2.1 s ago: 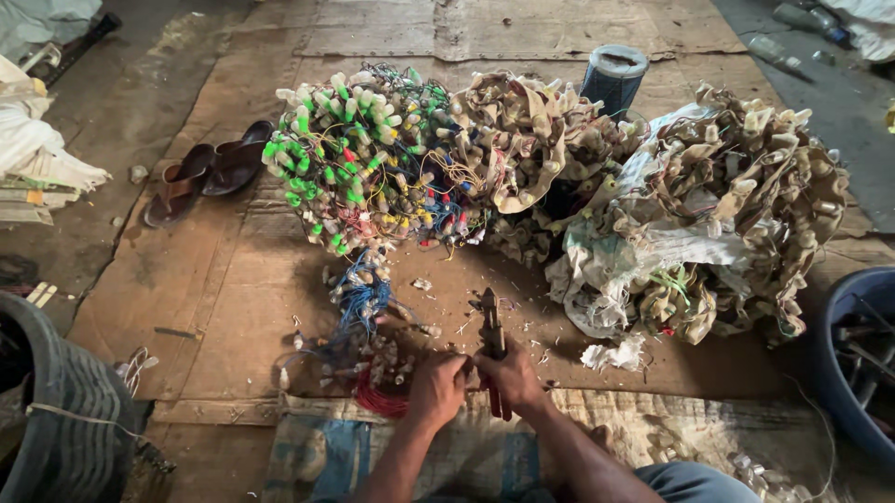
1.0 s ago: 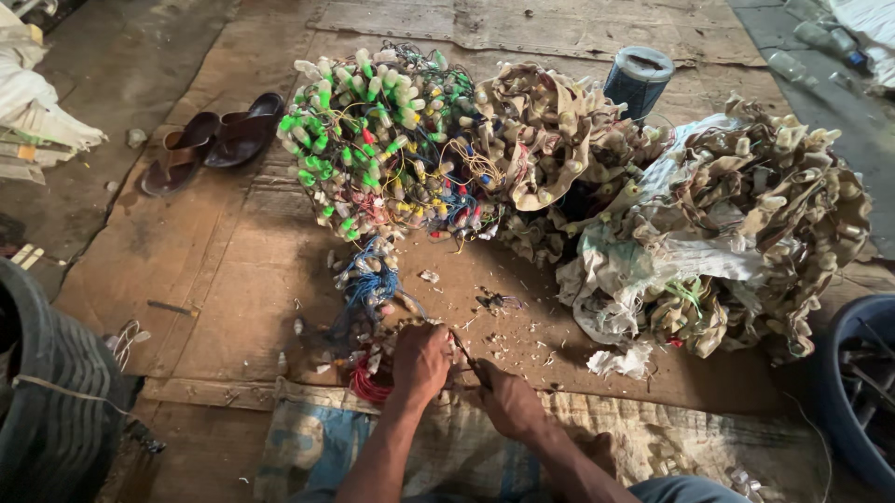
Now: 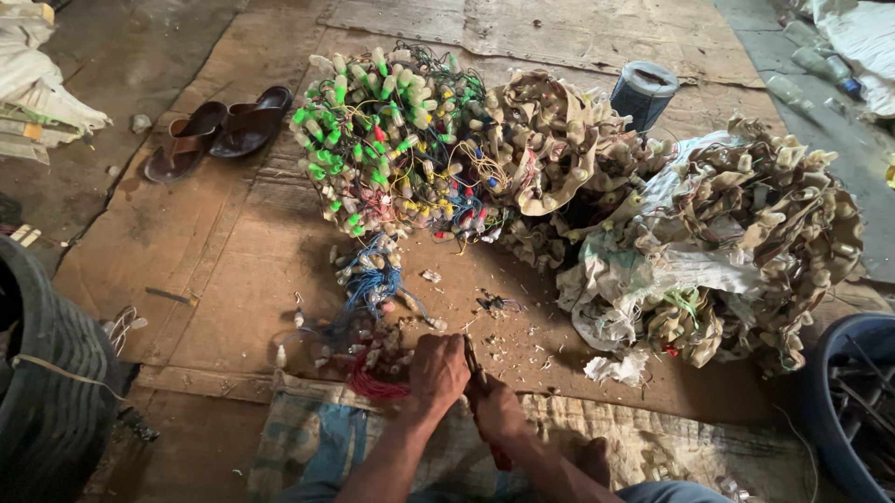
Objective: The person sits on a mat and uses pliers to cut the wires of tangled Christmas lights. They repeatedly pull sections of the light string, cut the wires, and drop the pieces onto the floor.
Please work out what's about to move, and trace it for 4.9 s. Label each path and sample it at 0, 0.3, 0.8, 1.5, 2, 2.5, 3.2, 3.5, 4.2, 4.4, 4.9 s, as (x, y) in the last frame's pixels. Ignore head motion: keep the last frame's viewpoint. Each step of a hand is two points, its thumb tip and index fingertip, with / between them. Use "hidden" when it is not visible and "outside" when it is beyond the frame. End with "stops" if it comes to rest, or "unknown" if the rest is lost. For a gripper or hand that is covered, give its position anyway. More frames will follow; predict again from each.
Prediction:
red-handled pliers: (480, 383) (480, 375) (477, 380) (474, 379) (488, 378) (474, 383) (475, 382) (485, 369) (519, 380) (516, 399) (514, 388)
red-wired string light bundle: (383, 367) (382, 366) (379, 366) (376, 363) (377, 362) (378, 361) (385, 364) (388, 364) (415, 358) (412, 352) (428, 342)
left hand: (457, 353)/(455, 350) (454, 353)/(452, 347) (457, 356)/(453, 357) (449, 342)/(444, 344) (444, 338)/(444, 337) (448, 330)/(447, 333) (453, 338)/(451, 335) (447, 329)/(446, 322) (430, 314)/(424, 308) (444, 326)/(437, 306) (443, 358)/(444, 345)
right hand: (470, 385)/(471, 400) (466, 381)/(472, 383) (484, 389)/(490, 387) (478, 400)/(493, 399) (488, 393)/(495, 373) (471, 387)/(476, 413) (467, 382)/(462, 413) (473, 373)/(477, 404) (521, 398)/(522, 389) (518, 424)/(525, 420) (516, 414)/(523, 411)

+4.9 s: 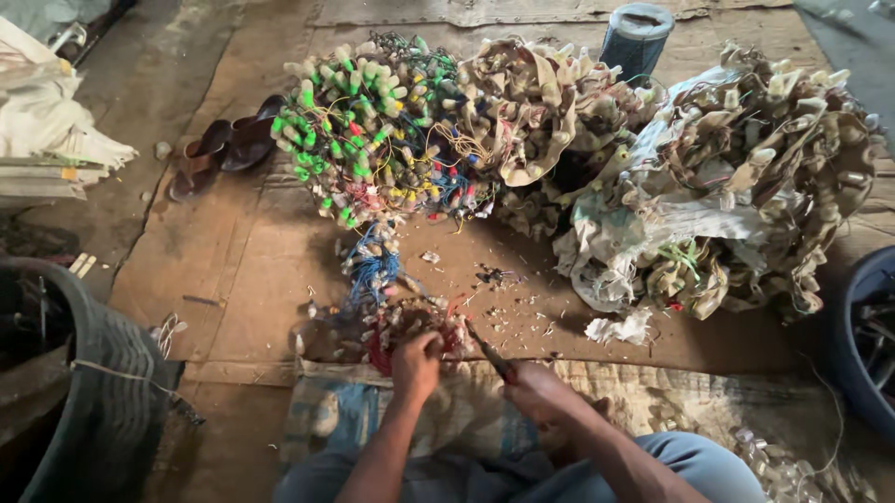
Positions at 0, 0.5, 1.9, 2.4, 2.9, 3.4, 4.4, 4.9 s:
red-handled pliers: (503, 369) (493, 387) (466, 395) stops
left hand: (435, 347)/(435, 334) (419, 338)/(420, 333) (422, 348)/(425, 339) (425, 349)/(425, 344) (424, 352)/(424, 349) (424, 353)/(426, 349) (425, 355)/(425, 351) (416, 343)/(415, 332)
right hand: (507, 393)/(515, 391) (496, 414)/(504, 412) (467, 407)/(468, 410) (469, 406)/(470, 409) (471, 408)/(478, 411) (466, 397)/(465, 406) (471, 408)/(468, 387) (469, 410)/(480, 407)

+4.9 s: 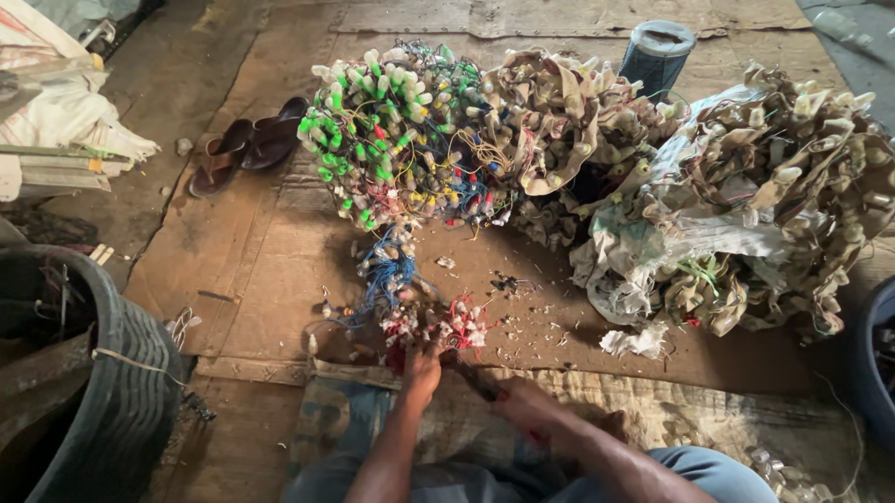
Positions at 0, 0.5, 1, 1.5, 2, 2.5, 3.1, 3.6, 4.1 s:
left hand: (438, 340)/(436, 329) (438, 340)/(437, 333) (442, 349)/(445, 348) (442, 348)/(445, 348) (437, 338)/(443, 337) (435, 336)/(445, 337) (442, 346)/(445, 345) (448, 355)/(449, 351) (439, 342)/(442, 346)

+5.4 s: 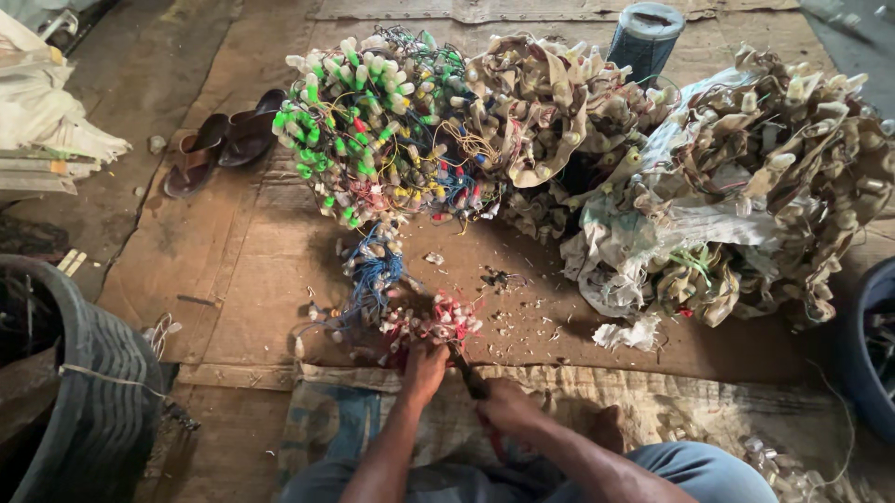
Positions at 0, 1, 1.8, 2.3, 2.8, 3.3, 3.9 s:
red-handled pliers: (477, 387) (484, 384) (564, 360) (570, 296) (525, 345) (517, 360) (522, 366)
red-wired string light bundle: (431, 326) (437, 327) (459, 335) (452, 320) (455, 333) (453, 335) (446, 338)
left hand: (444, 354)/(446, 353) (435, 338)/(438, 336) (463, 306)/(454, 295) (450, 338)/(447, 337) (461, 326)/(458, 320) (456, 316)/(458, 311) (462, 335)/(465, 319)
right hand: (481, 407)/(487, 400) (476, 394)/(487, 384) (561, 361)/(560, 369) (566, 314)/(557, 304) (529, 376)/(507, 356) (517, 390)/(503, 380) (539, 389)/(523, 343)

